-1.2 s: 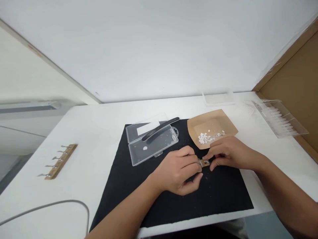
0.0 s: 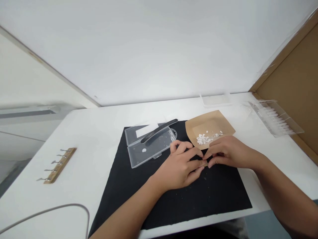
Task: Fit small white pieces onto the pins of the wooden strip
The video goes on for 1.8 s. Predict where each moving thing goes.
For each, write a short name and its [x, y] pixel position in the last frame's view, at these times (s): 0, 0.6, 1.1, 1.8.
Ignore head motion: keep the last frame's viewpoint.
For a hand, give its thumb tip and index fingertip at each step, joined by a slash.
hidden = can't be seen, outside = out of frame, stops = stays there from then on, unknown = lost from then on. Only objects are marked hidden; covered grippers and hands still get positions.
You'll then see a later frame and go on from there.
left hand: [202, 167]/[205, 165] [199, 162]/[200, 160] [203, 174]/[199, 163] [176, 141]/[179, 136]
right hand: [207, 167]/[206, 163] [206, 165]/[203, 163] [206, 164]/[207, 163] [204, 173]/[203, 158]

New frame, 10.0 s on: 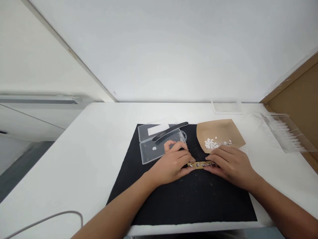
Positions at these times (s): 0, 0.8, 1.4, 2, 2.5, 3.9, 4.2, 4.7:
right hand: [206, 166]/[209, 160] [209, 166]/[214, 166] [209, 166]/[208, 164] [210, 165]/[212, 168] [207, 166]/[206, 166] [203, 164]/[204, 158] [202, 165]/[202, 162] [206, 166]/[202, 159]

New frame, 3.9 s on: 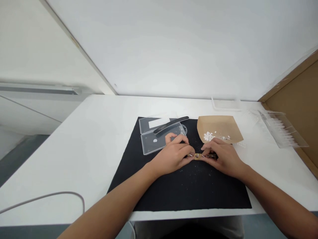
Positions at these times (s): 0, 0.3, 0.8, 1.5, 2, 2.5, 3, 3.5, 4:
left hand: [193, 155]/[192, 155] [194, 155]/[190, 154] [191, 156]/[188, 157] [192, 159]/[186, 155] [191, 156]/[189, 157] [189, 157]/[190, 158] [190, 157]/[189, 157] [179, 147]/[183, 149] [160, 125]/[161, 126]
right hand: [202, 157]/[203, 151] [201, 157]/[202, 154] [205, 159]/[201, 152] [205, 157]/[201, 152] [200, 157]/[198, 150] [200, 157]/[197, 152] [207, 163]/[203, 152] [229, 143]/[223, 137] [231, 137]/[225, 134]

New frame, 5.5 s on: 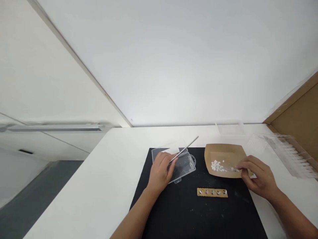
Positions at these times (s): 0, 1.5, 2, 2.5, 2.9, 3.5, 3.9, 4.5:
black curved nail file: [183, 150] [246, 167] [244, 170] [244, 169] [243, 169] [242, 170] [242, 171] [245, 169]
left hand: [175, 160]/[178, 157] [194, 163]/[191, 161] [191, 163]/[190, 162] [179, 159]/[179, 160] [188, 166]/[189, 161] [188, 164]/[188, 165] [192, 164]/[191, 161] [192, 167]/[189, 168]
right hand: [242, 170]/[238, 169] [235, 167]/[234, 168] [233, 170]/[233, 171] [233, 170]/[233, 171] [233, 170]/[232, 171] [232, 171]/[231, 171] [232, 171]/[231, 171] [234, 169]/[232, 169]

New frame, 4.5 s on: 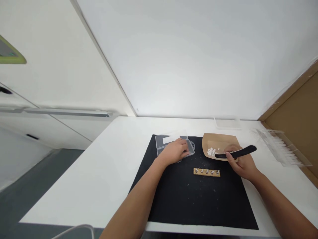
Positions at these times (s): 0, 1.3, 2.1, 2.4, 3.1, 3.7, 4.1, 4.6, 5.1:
black curved nail file: [236, 153] [232, 150] [234, 148] [233, 148] [232, 149] [235, 151] [233, 153] [235, 154] [220, 164]
brown paper tray of white pieces: [221, 146] [218, 152] [217, 153] [217, 152] [217, 152] [217, 153] [217, 152] [217, 153] [220, 150]
left hand: [190, 153]/[187, 154] [199, 151]/[202, 149] [199, 154]/[205, 154] [199, 154]/[205, 154] [199, 152]/[204, 154] [201, 154]/[208, 155] [205, 158]/[206, 157] [206, 160]/[207, 161] [213, 165]/[211, 165]
right hand: [227, 153]/[225, 154] [224, 151]/[222, 150] [227, 148]/[225, 147] [226, 149]/[224, 148] [224, 150]/[222, 149] [226, 151]/[222, 149] [225, 153]/[221, 151] [227, 153]/[222, 153] [219, 166]/[214, 159]

